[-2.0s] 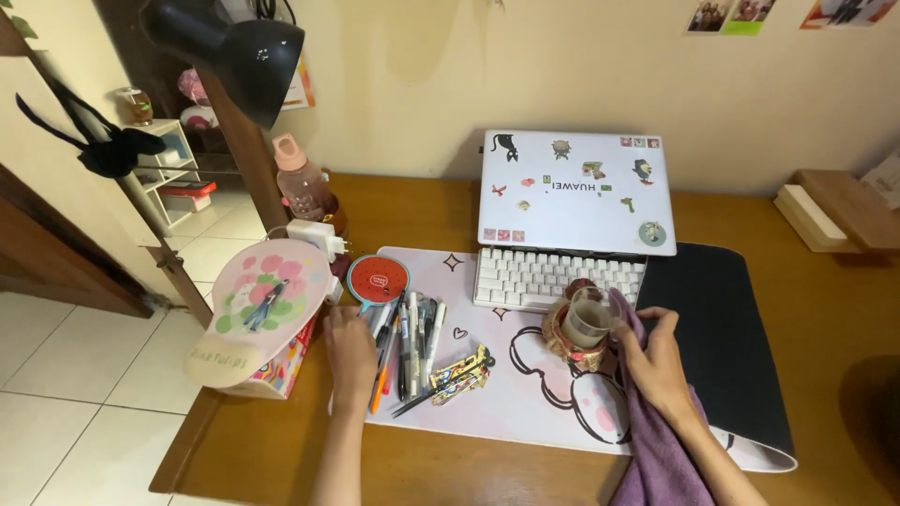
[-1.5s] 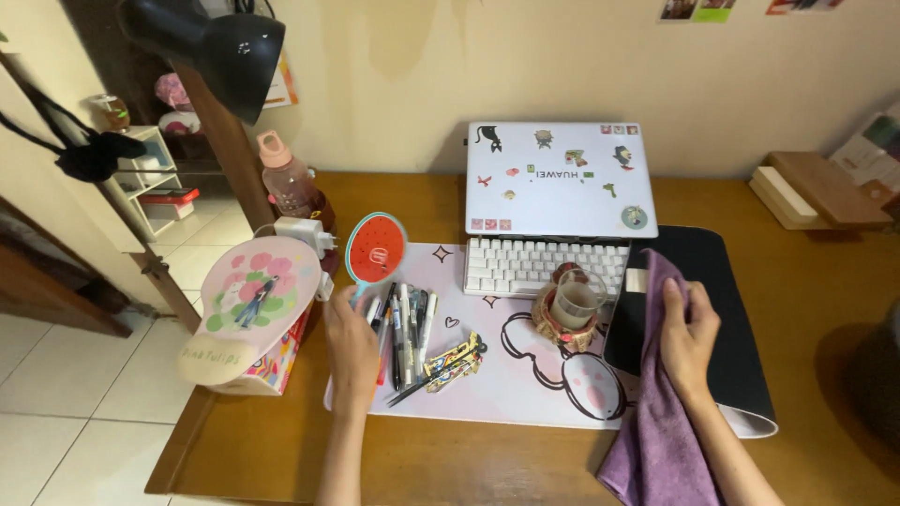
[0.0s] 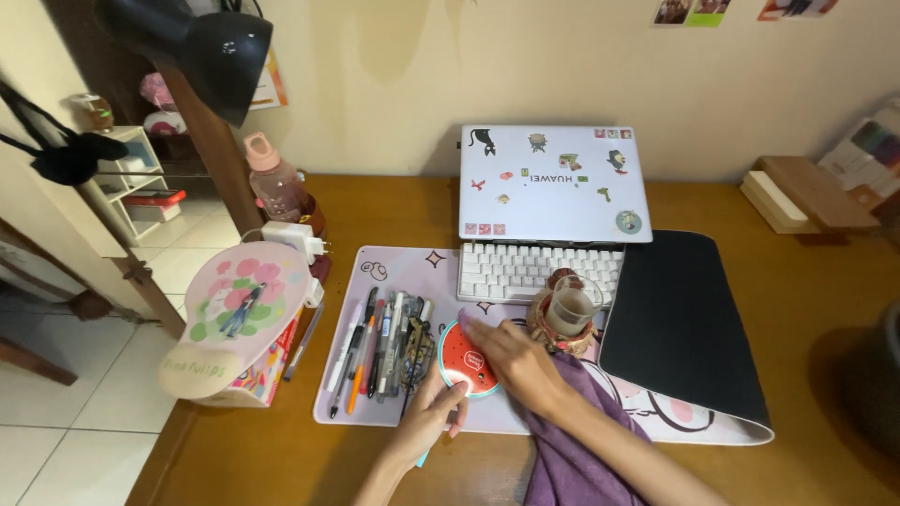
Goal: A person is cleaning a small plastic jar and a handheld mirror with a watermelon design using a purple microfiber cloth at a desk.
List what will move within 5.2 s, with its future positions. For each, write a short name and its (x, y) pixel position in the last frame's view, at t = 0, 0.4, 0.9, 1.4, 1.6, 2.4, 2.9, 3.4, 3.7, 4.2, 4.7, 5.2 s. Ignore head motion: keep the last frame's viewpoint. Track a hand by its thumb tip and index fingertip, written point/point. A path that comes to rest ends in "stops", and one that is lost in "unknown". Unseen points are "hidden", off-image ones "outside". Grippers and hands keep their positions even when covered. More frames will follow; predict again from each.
purple microfiber cloth: (579, 436) (584, 442) (587, 441) (592, 443) (599, 446) (591, 442) (589, 441) (588, 444) (589, 445) (593, 442) (561, 432) (565, 433)
left hand: (467, 382)/(471, 358) (473, 381)/(479, 362) (476, 382)/(482, 353) (471, 374)/(481, 370) (427, 355)/(471, 360) (464, 371)/(461, 383) (451, 365)/(457, 349) (450, 365)/(442, 382) (448, 362)/(452, 379) (442, 361)/(453, 372) (442, 361)/(442, 385) (454, 371)/(454, 388)
right hand: (483, 351)/(466, 323) (500, 342)/(476, 315) (516, 341)/(482, 306) (500, 351)/(475, 319) (495, 399)/(457, 384) (498, 361)/(478, 319) (513, 355)/(470, 324) (493, 386)/(467, 348) (476, 389)/(466, 363) (522, 366)/(490, 335) (473, 333)/(454, 304) (479, 330)/(469, 299)

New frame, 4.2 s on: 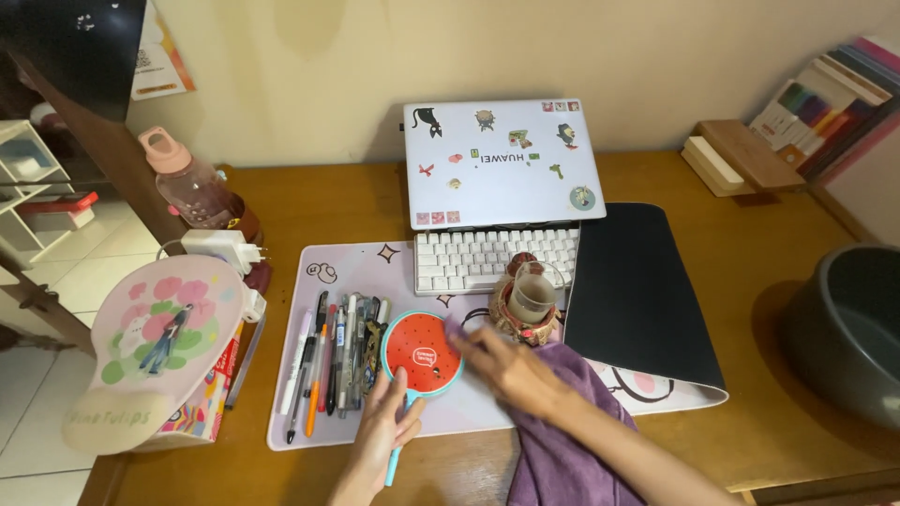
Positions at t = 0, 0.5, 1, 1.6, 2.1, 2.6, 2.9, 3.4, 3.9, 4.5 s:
watermelon hand mirror with blue handle: (422, 353) (415, 355) (425, 361) (415, 345) (437, 355) (429, 379) (435, 370) (437, 372) stops
purple microfiber cloth: (565, 433) (533, 427) (537, 430) (540, 436) (544, 438) (538, 431) (535, 424) (534, 424) (543, 428) (548, 427)
left hand: (403, 371)/(416, 379) (403, 370)/(405, 395) (417, 379)/(419, 397) (397, 376)/(408, 385) (451, 396)/(377, 354) (441, 407)/(409, 372) (446, 417)/(419, 382) (442, 419)/(425, 387) (380, 398)/(447, 390) (398, 400)/(416, 383)
right hand: (487, 362)/(452, 335) (434, 334)/(410, 306) (439, 331)/(426, 301) (475, 321)/(457, 309) (467, 336)/(464, 347) (459, 356)/(445, 336) (427, 426)/(409, 412) (422, 438)/(404, 399) (434, 438)/(416, 428) (436, 428)/(428, 416)

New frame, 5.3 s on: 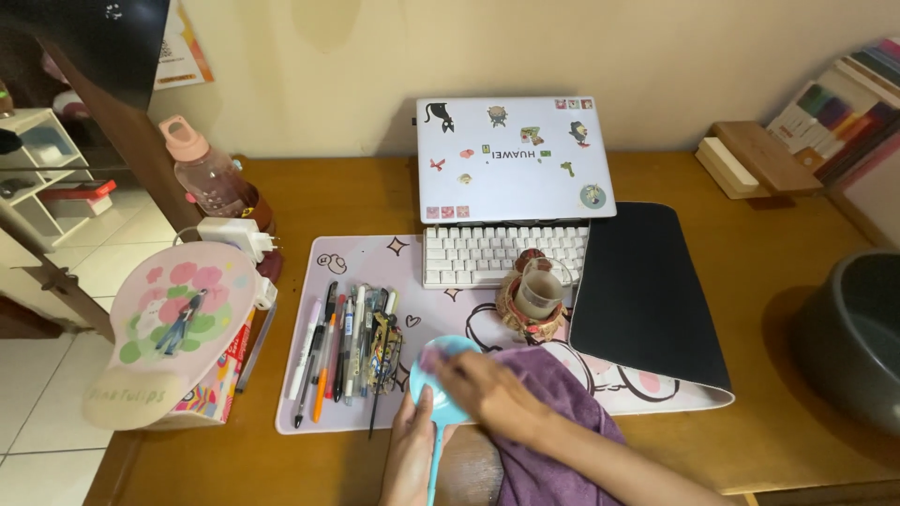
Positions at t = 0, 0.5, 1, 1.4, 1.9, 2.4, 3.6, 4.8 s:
watermelon hand mirror with blue handle: (446, 378) (439, 371) (445, 374) (445, 375) (448, 380) (436, 352) (445, 277) (427, 299)
purple microfiber cloth: (551, 429) (564, 437) (553, 441) (555, 441) (554, 440) (551, 434) (548, 362) (533, 369)
left hand: (425, 389)/(426, 372) (415, 389)/(416, 366) (417, 385)/(405, 389) (422, 391)/(404, 388) (425, 392)/(416, 375) (412, 363)/(394, 354) (435, 287)/(426, 268) (416, 289)/(406, 280)
right hand: (437, 363)/(426, 384) (458, 427)/(463, 429) (448, 488)/(441, 477) (455, 464)/(459, 467) (466, 348)/(483, 353) (448, 338)/(447, 339) (493, 258)/(470, 240) (460, 299)/(452, 271)

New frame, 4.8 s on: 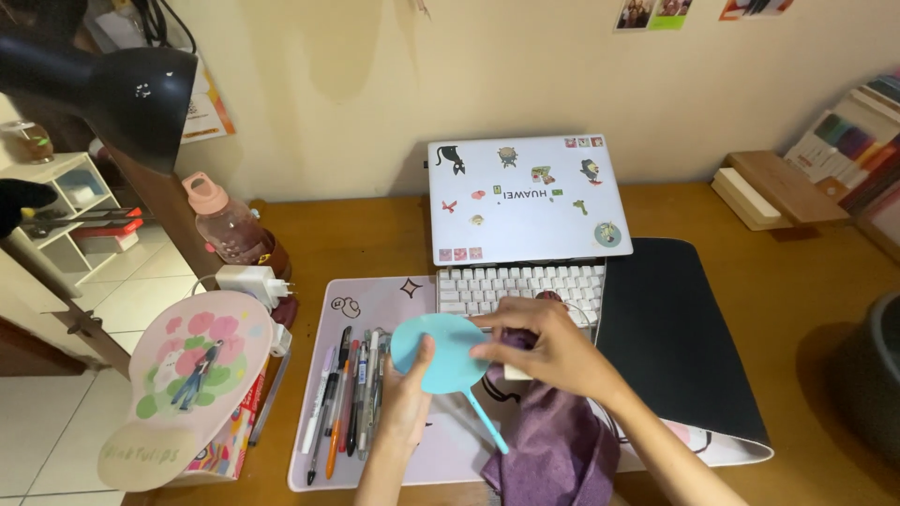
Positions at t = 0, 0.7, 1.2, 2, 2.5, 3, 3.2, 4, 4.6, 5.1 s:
watermelon hand mirror with blue handle: (440, 353) (423, 381) (421, 376) (461, 353) (465, 357) (472, 358) (473, 358) (469, 355) (469, 357) (458, 350)
purple microfiber cloth: (551, 436) (536, 454) (529, 458) (531, 447) (529, 451) (529, 453) (529, 453) (534, 437) (536, 433) (536, 429)
left hand: (429, 342)/(419, 328) (416, 346)/(441, 334) (397, 338)/(443, 331) (466, 365)/(465, 341) (474, 361)/(474, 366) (479, 361)/(483, 352) (480, 363)/(481, 348) (469, 363)/(470, 346) (467, 362)/(471, 342) (453, 357)/(448, 331)
right hand: (473, 359)/(465, 328) (448, 419)/(439, 418) (451, 414)/(431, 410) (476, 333)/(467, 321) (478, 325)/(488, 319) (490, 315)/(494, 315) (499, 309)/(500, 310) (477, 344)/(485, 310) (495, 308)/(500, 309) (513, 310)/(513, 310)

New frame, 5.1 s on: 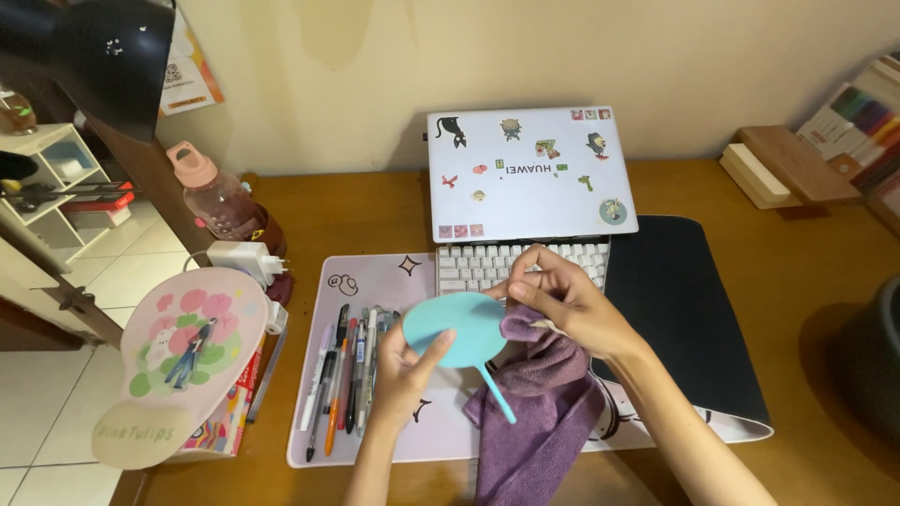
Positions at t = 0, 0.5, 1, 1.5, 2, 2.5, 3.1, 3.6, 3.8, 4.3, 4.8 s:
watermelon hand mirror with blue handle: (456, 329) (425, 350) (434, 349) (436, 314) (455, 341) (452, 345) stops
purple microfiber cloth: (534, 410) (533, 441) (531, 447) (533, 412) (532, 423) stops
left hand: (450, 336)/(445, 310) (429, 320)/(448, 283) (463, 337)/(470, 292) (416, 315)/(433, 298) (466, 327)/(465, 319) (445, 318)/(449, 320) (465, 325)/(464, 325) (453, 321)/(452, 325) (457, 325)/(457, 327) (454, 325)/(466, 322) (467, 332)/(458, 329)
right hand: (513, 289)/(513, 288) (442, 399)/(442, 396) (431, 418)/(443, 416) (479, 321)/(477, 316) (465, 321)/(466, 316) (471, 345)/(455, 317) (472, 316)/(474, 316) (464, 329)/(452, 311) (466, 330)/(450, 311) (470, 315)/(462, 307) (466, 325)/(458, 318)

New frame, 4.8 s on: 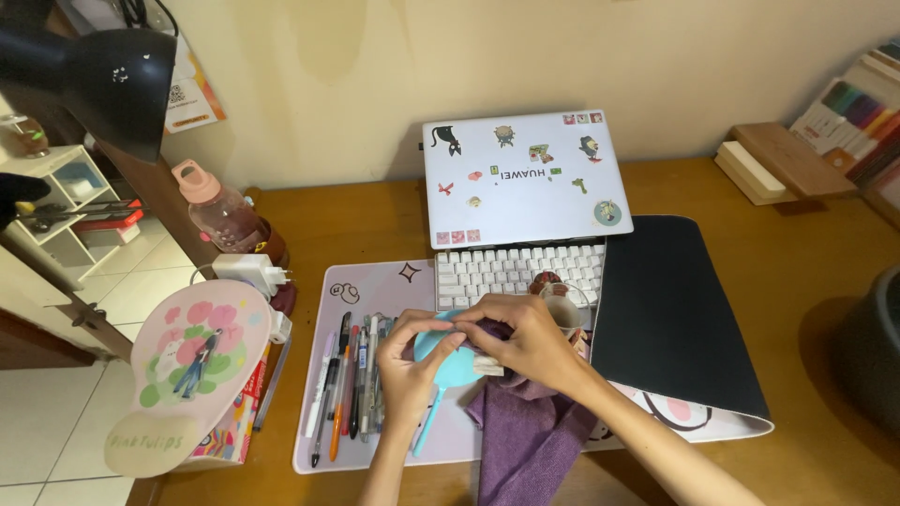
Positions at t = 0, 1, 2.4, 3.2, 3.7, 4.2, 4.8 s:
watermelon hand mirror with blue handle: (450, 351) (448, 359) (455, 355) (469, 363) (470, 368) (471, 366) (468, 347)
left hand: (461, 334)/(452, 332) (454, 331)/(449, 326) (454, 332)/(451, 323) (454, 329)/(457, 330) (463, 333)/(461, 328) (450, 324)/(456, 327) (425, 318)/(422, 311)
right hand: (459, 327)/(451, 320) (456, 332)/(443, 319) (459, 330)/(459, 319) (464, 333)/(449, 319) (463, 331)/(457, 322) (461, 331)/(452, 321) (473, 331)/(481, 334)

